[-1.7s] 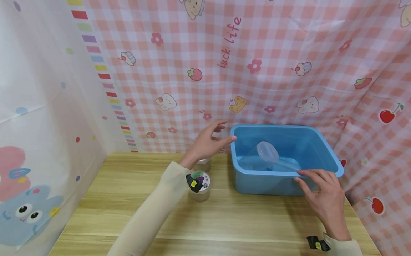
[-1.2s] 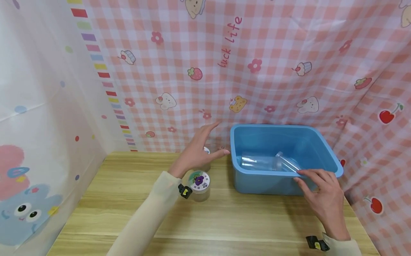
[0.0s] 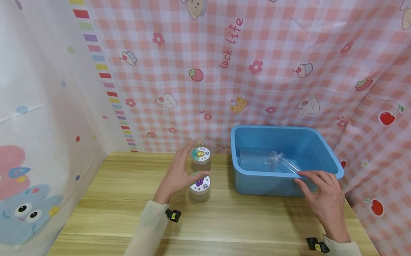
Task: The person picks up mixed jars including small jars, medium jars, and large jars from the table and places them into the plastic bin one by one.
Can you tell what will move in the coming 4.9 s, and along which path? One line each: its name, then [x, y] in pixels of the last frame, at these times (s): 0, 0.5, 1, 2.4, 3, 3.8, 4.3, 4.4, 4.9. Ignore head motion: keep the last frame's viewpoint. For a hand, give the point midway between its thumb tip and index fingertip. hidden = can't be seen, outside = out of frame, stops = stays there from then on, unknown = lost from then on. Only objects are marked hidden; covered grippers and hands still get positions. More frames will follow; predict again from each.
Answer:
clear jar with purple grape lid: [200, 188] [200, 188] [200, 188] [200, 188] [200, 183] [205, 174] [209, 168] [210, 167] [213, 163]
left hand: [202, 155] [196, 161] [193, 169] [200, 181] [200, 175] [203, 167] [207, 161] [209, 160] [212, 156]

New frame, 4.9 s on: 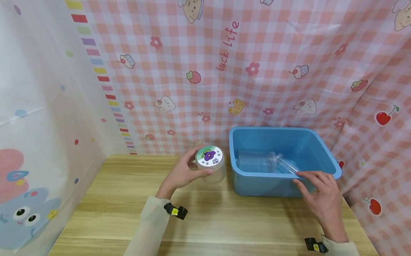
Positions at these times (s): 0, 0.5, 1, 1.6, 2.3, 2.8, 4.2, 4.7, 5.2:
clear jar with purple grape lid: [211, 164] [216, 159] [223, 155] [237, 149] [249, 154] [255, 169] stops
left hand: [210, 157] [215, 153] [221, 148] [234, 140] [242, 136] [235, 137] [213, 145] [204, 146] [199, 148]

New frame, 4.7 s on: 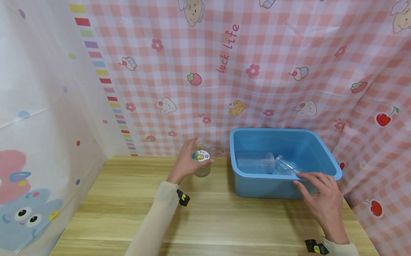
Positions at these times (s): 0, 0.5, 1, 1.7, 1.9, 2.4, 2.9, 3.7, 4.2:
clear jar with yellow and teal picture lid: [202, 163] [202, 163] [201, 163] [201, 163] [202, 163] [202, 162] [208, 159] [217, 155] [218, 150]
left hand: [204, 147] [200, 149] [199, 153] [201, 157] [201, 157] [202, 156] [207, 152] [211, 144] [211, 139]

